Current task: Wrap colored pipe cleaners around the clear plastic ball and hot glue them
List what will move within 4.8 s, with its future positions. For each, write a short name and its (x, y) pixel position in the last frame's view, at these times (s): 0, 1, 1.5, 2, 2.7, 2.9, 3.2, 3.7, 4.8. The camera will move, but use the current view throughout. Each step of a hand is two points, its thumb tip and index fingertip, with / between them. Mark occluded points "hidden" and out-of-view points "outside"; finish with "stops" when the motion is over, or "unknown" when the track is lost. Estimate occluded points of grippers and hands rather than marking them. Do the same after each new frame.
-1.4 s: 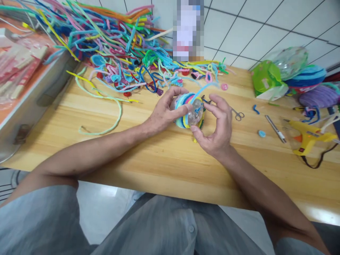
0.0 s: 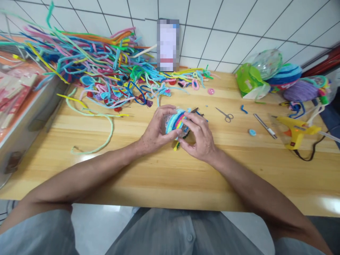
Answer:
yellow hot glue gun: (297, 130) (297, 130) (293, 128) (263, 133) (211, 143) (212, 141) (212, 140) (212, 142) (213, 139)
left hand: (181, 133)/(177, 114) (175, 132)/(176, 109) (179, 136)/(179, 109) stops
right hand: (179, 138)/(180, 120) (211, 129)/(208, 122) (288, 129)/(294, 134) unknown

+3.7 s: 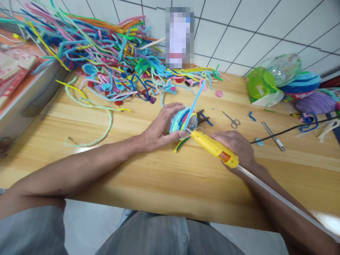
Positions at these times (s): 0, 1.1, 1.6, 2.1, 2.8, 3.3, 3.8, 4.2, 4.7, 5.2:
yellow hot glue gun: (215, 148) (217, 145) (216, 146) (216, 146) (215, 146) (331, 117) (300, 131) (303, 132) stops

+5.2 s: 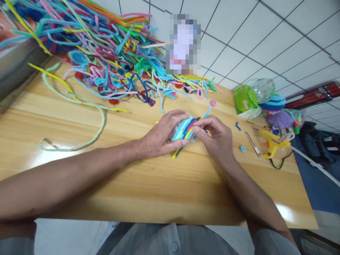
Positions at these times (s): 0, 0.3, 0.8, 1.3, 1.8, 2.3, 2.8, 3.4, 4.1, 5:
right hand: (191, 127)/(192, 128) (192, 127)/(192, 128) (194, 126)/(193, 128) (185, 144)/(191, 129) (183, 144)/(187, 131) stops

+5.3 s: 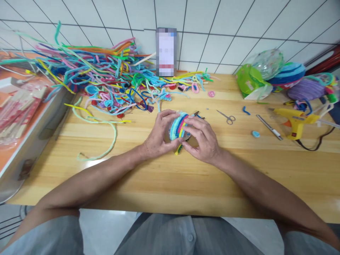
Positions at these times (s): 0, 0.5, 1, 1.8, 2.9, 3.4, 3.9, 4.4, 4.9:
left hand: (183, 141)/(180, 116) (182, 141)/(179, 119) (182, 141)/(179, 120) (180, 140)/(180, 119) (177, 129)/(175, 115) (182, 136)/(179, 116) (181, 135)/(177, 120) (181, 137)/(177, 121) (181, 138)/(175, 122)
right hand: (181, 141)/(180, 128) (179, 143)/(177, 132) (180, 142)/(177, 132) (178, 145)/(182, 127) (180, 142)/(181, 127) (181, 142)/(181, 127) (181, 145)/(181, 127) (188, 137)/(186, 122) (182, 142)/(183, 125)

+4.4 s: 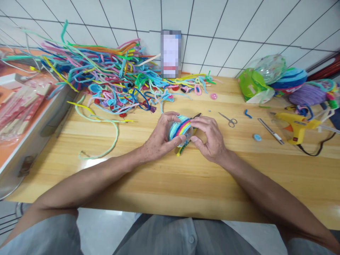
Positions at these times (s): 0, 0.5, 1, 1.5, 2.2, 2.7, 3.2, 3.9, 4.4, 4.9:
left hand: (184, 138)/(180, 122) (184, 139)/(178, 123) (181, 135)/(180, 120) (182, 136)/(179, 120) (184, 136)/(181, 122) (170, 119)/(171, 119) (184, 133)/(183, 117) (182, 135)/(180, 116) stops
right hand: (191, 138)/(189, 124) (185, 144)/(186, 126) (185, 143)/(185, 124) (184, 143)/(184, 126) (185, 145)/(186, 125) (181, 146)/(186, 124) (182, 146)/(187, 123) (185, 143)/(186, 126) stops

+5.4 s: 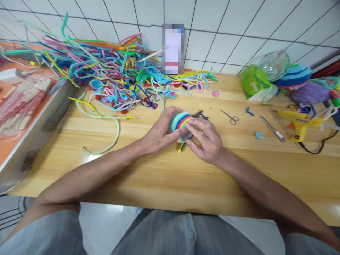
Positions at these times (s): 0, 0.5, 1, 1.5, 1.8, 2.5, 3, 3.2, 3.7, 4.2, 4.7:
yellow hot glue gun: (300, 123) (300, 123) (300, 123) (300, 123) (300, 123) (300, 123) (300, 123) (300, 123) (300, 123) (310, 119) (321, 114)
left hand: (185, 130)/(184, 114) (187, 132)/(186, 114) (185, 131)/(183, 115) (186, 131)/(186, 113) (186, 131)/(186, 115) (186, 131)/(185, 113) (185, 131)/(185, 114) (185, 131)/(184, 114) (184, 128)/(182, 113) (181, 137)/(180, 118) (183, 130)/(180, 113)
right hand: (186, 141)/(183, 125) (187, 140)/(186, 123) (186, 140)/(189, 121) (184, 139)/(187, 122) (183, 140)/(189, 122) (184, 139)/(187, 125) (185, 139)/(190, 121) (191, 134)/(197, 116) (251, 135)/(253, 131) unknown

